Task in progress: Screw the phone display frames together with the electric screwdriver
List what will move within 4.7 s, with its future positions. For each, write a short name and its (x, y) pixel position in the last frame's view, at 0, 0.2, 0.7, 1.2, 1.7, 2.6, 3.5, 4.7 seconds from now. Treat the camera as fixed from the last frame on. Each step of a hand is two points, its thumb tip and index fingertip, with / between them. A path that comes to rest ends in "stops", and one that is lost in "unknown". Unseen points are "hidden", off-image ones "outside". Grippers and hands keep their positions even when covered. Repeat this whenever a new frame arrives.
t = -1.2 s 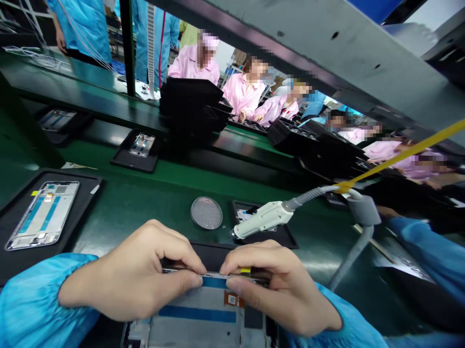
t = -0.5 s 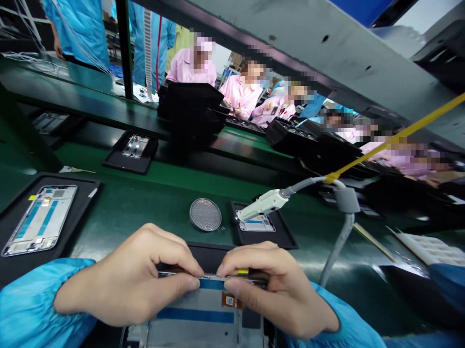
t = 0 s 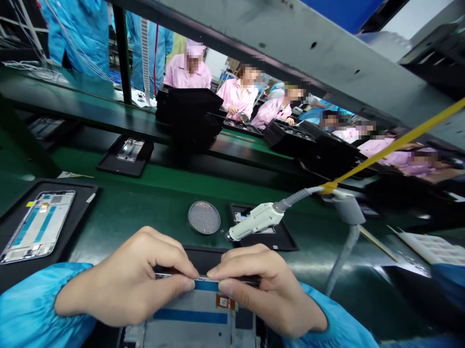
white electric screwdriver: (256, 221) (256, 221) (256, 221) (256, 221) (256, 221) (256, 221) (256, 221) (254, 212)
phone display frame with blue strips: (198, 313) (198, 311) (203, 307) (204, 304) (206, 299) (213, 297) (208, 297) (203, 285)
left hand: (190, 277)/(200, 293) (190, 275)/(200, 293) (189, 272)/(199, 287) (188, 268)/(200, 283) (192, 268)/(197, 281) (195, 271)/(221, 280) (196, 270)/(217, 278) (195, 257)/(198, 259)
right hand: (218, 284)/(203, 280) (219, 284)/(204, 272) (230, 281)/(218, 280) (230, 277)/(217, 274) (233, 266)/(230, 275) (233, 270)/(235, 254) (235, 269)/(241, 252) (236, 217)/(247, 205)

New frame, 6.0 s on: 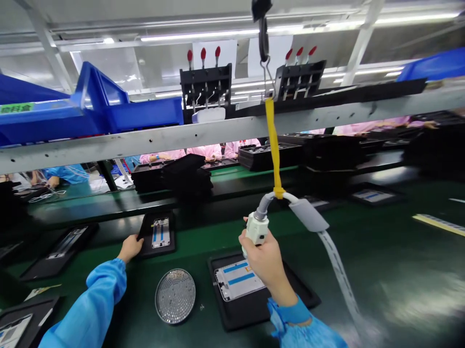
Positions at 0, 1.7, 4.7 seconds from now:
white electric screwdriver: (255, 232) (250, 340) outside
phone display frame with blue strips: (241, 278) outside outside
left hand: (153, 229)/(151, 227) outside outside
right hand: (241, 235)/(243, 231) (226, 322)/(206, 306) outside

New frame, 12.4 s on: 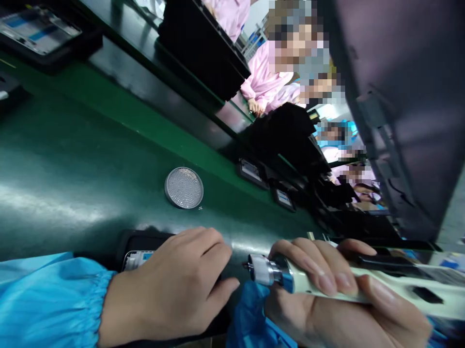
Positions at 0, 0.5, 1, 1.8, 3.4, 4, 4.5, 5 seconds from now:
white electric screwdriver: (363, 285) (264, 218) (278, 221) (299, 224) (306, 231) (295, 210) (323, 225) (365, 253)
phone display frame with blue strips: (156, 263) (188, 263) (184, 267) (167, 271) (161, 272) (187, 245) (215, 237) (304, 213)
black tray: (160, 266) (160, 266) (160, 266) (160, 266) (160, 266) (187, 236) (216, 228) (292, 206)
phone display frame with blue strips: (251, 171) (251, 171) (251, 171) (251, 171) (251, 171) (251, 171) (251, 171) (244, 161)
black tray: (252, 173) (252, 173) (252, 173) (252, 173) (252, 173) (252, 173) (252, 173) (243, 162)
left hand: (228, 268)/(231, 262) (195, 240)/(188, 250) (190, 240)/(178, 253) (159, 295)/(164, 269) (152, 297)/(149, 280) (163, 220)/(163, 215) unknown
right hand: (374, 280)/(367, 258) (238, 204)/(232, 209) (268, 212)/(258, 202) (261, 211)/(270, 210) (269, 217)/(276, 215) (285, 209)/(282, 206) (323, 222)/(301, 214) (371, 250)/(337, 238)

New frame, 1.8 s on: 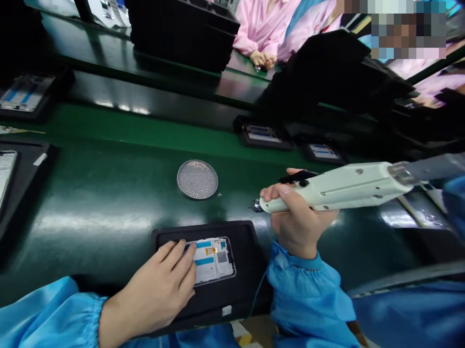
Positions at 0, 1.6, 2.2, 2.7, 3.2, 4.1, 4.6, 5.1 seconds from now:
white electric screwdriver: (331, 189) (345, 195) (334, 170) (385, 179) outside (398, 204) (369, 197) (361, 195)
phone display frame with blue strips: (202, 262) (197, 263) (210, 233) (221, 220) (257, 178) (260, 185) stops
black tray: (209, 276) (209, 276) (215, 230) (233, 217) (286, 179) (266, 191) stops
phone display frame with blue strips: (262, 133) (262, 133) (262, 133) (262, 133) (252, 128) (237, 121) (221, 134) (176, 276)
black tray: (264, 135) (264, 135) (264, 135) (264, 135) (253, 130) (239, 122) (230, 137) (186, 269)
left hand: (196, 284)/(196, 261) (191, 285)/(185, 272) (184, 218)/(183, 213) unknown
right hand: (278, 185)/(290, 182) (291, 189)/(301, 185) (318, 173)/(316, 171) (379, 175)/(348, 173) outside/(414, 191) (387, 192)/(371, 190) (392, 201)/(336, 191) (350, 186)/(333, 190)

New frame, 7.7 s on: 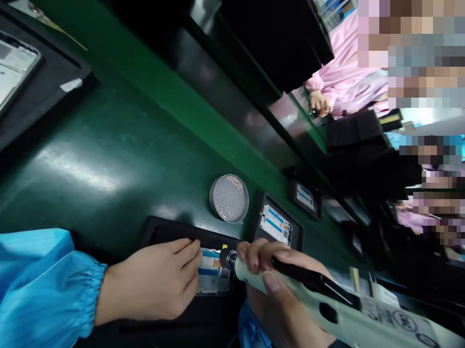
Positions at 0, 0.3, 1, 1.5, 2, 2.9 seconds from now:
white electric screwdriver: (312, 295) (302, 293) (294, 286) (289, 284) (282, 278) (279, 275)
right hand: (268, 276)/(282, 259) (262, 269)/(276, 256) (256, 265)/(268, 251) (257, 268)/(268, 251) (255, 264)/(270, 255) (255, 266)/(267, 255)

